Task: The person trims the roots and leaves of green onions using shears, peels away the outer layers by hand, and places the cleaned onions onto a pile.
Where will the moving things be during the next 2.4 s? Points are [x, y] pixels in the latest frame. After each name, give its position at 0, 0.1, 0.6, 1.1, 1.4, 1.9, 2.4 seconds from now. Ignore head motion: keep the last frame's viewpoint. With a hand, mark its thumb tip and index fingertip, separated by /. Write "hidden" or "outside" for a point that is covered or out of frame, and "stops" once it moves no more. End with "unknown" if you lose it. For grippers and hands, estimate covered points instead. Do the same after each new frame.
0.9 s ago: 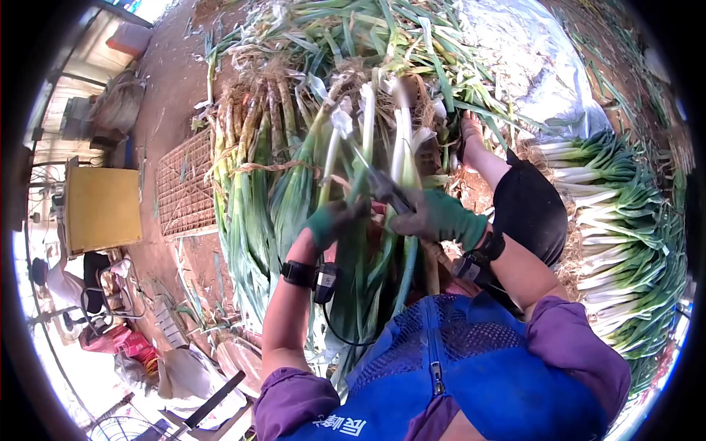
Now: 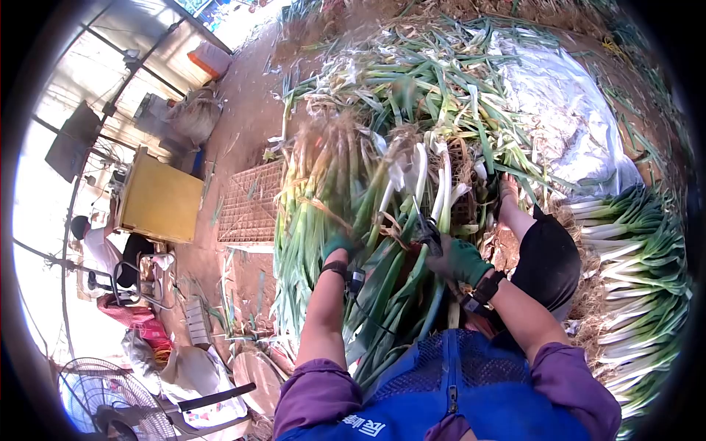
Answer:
dark shears with metal tip: [428, 232] [429, 233] [433, 231] [431, 223] [432, 193] [440, 255] [440, 246]
green onion with long leaves: [363, 215] [367, 217] [373, 206] [401, 217] [415, 221] [411, 224] [411, 225]
left hand: [364, 241]/[346, 228] [370, 243]/[351, 229] [372, 223]/[368, 225] [409, 243]/[403, 242] [421, 254]/[408, 251] [424, 249]/[416, 248] [424, 251]/[407, 236]
right hand: [429, 259]/[444, 245] [430, 260]/[444, 244] [434, 262]/[443, 251] [431, 251]/[438, 249] [432, 218]/[439, 220] [451, 287]/[456, 275] [449, 277]/[458, 273]

